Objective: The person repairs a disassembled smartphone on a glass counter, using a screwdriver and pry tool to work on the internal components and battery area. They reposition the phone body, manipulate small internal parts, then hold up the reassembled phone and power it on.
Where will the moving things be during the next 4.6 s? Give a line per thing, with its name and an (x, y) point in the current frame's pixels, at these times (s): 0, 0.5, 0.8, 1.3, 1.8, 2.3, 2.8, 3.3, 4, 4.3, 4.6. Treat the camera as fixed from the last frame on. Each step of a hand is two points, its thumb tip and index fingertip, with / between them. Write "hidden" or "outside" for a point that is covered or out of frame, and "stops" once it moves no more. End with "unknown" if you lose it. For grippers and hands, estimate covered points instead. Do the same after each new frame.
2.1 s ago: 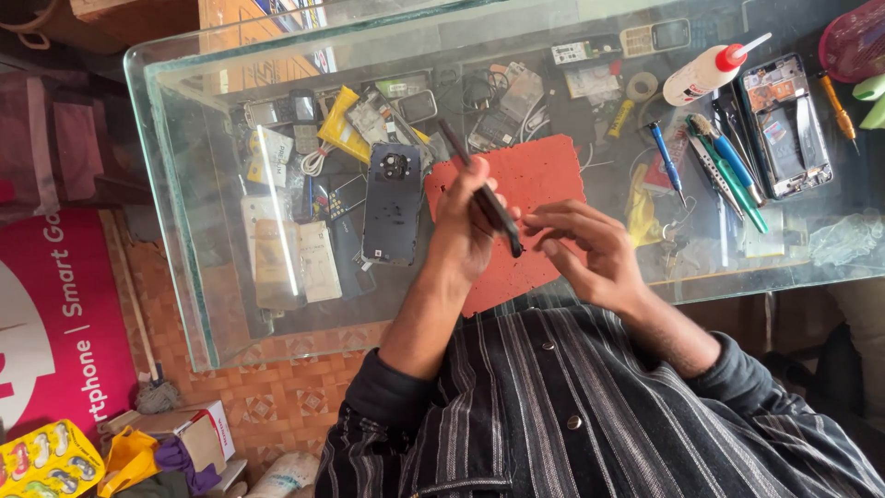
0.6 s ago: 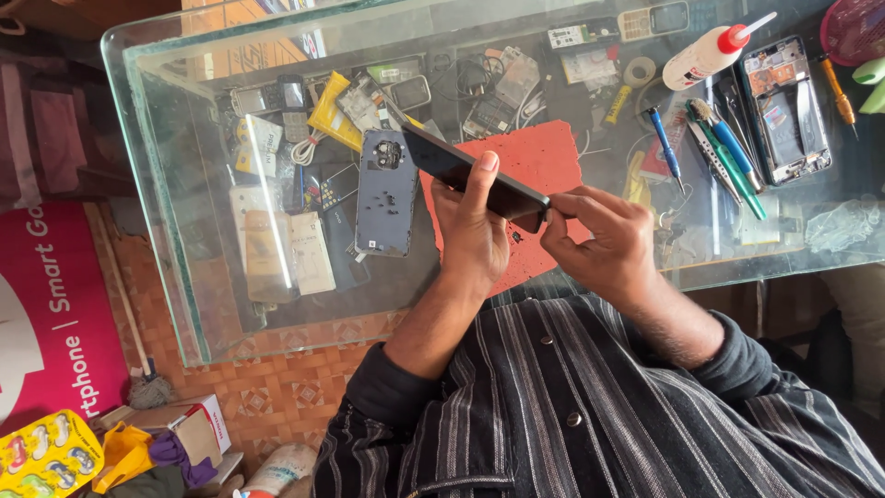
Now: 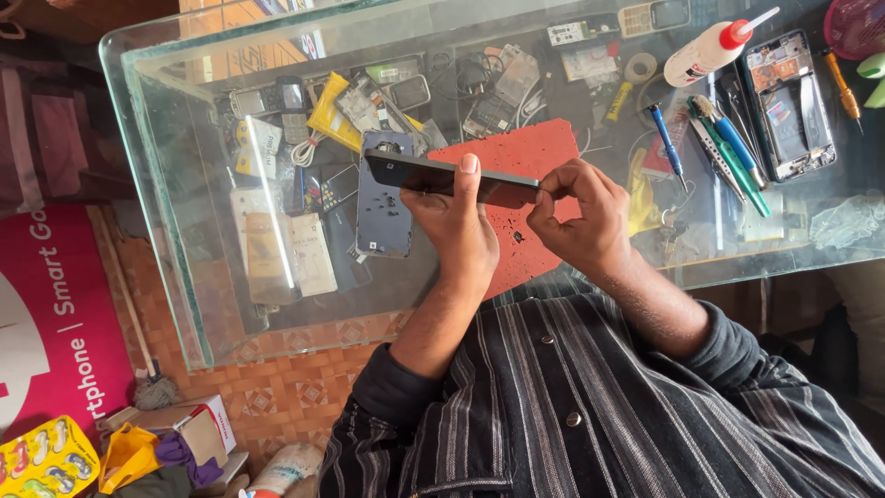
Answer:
black smartphone without back cover: (452, 181) (456, 169) (430, 167) (360, 180) (305, 217) (485, 176) (487, 176) (484, 175) (486, 177) (479, 169) (496, 173)
small SIM card tray: hidden hidden (518, 184) (481, 194) (386, 194) stops
left hand: (466, 166)/(432, 163) (469, 150)/(430, 149) (441, 144)/(411, 142) (366, 154)/(339, 148) (278, 202)/(305, 196) (474, 144)/(492, 157) (477, 145)/(489, 154) (480, 148)/(492, 158) (488, 153)/(487, 162) (509, 162)/(468, 151) (528, 170)/(483, 138)
right hand: (544, 192)/(554, 184) (542, 206)/(545, 185) (531, 196)/(523, 177) (484, 197)/(484, 190) (412, 184)/(394, 172) (549, 205)/(536, 175) (551, 204)/(542, 174) (553, 202)/(541, 167) (559, 197)/(553, 181) (556, 218)/(552, 194) (546, 215)/(540, 186)

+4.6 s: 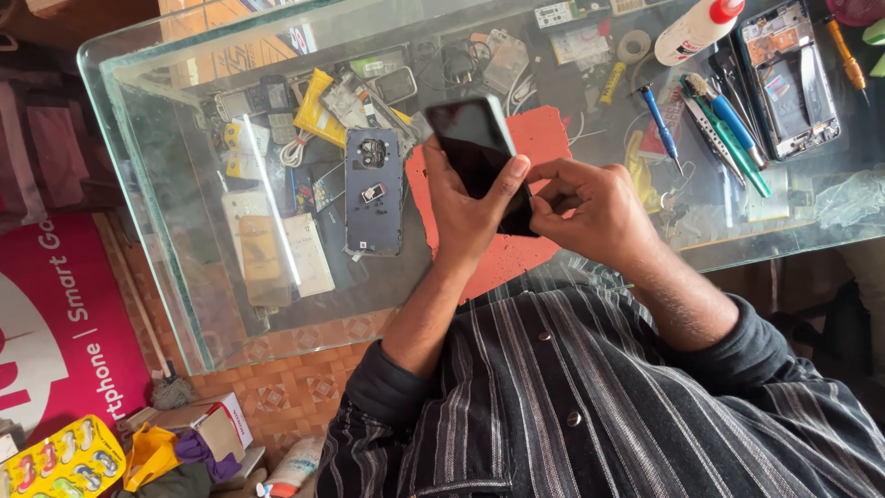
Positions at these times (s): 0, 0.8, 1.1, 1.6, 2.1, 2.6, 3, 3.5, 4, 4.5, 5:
black smartphone without back cover: (485, 165) (518, 187) (525, 196) (556, 221) (569, 237) (533, 137) (478, 168) (480, 167) (508, 187) (521, 194) (549, 205)
left hand: (517, 161)/(471, 129) (554, 206)/(495, 145) (553, 222)/(502, 159) (561, 246)/(540, 184) (567, 259)/(557, 195) (497, 154)/(447, 103) (477, 142)/(452, 135) (502, 148)/(460, 130) (526, 166)/(502, 142) (563, 206)/(515, 142) (574, 232)/(533, 155)
right hand: (539, 205)/(532, 176) (574, 167)/(571, 160) (584, 194)/(564, 172) (583, 205)/(573, 186) (601, 219)/(578, 196) (615, 174)/(610, 153) (556, 218)/(558, 210) (554, 229)/(554, 221) (551, 196)/(553, 148) (572, 171)/(565, 156) (596, 195)/(584, 175)

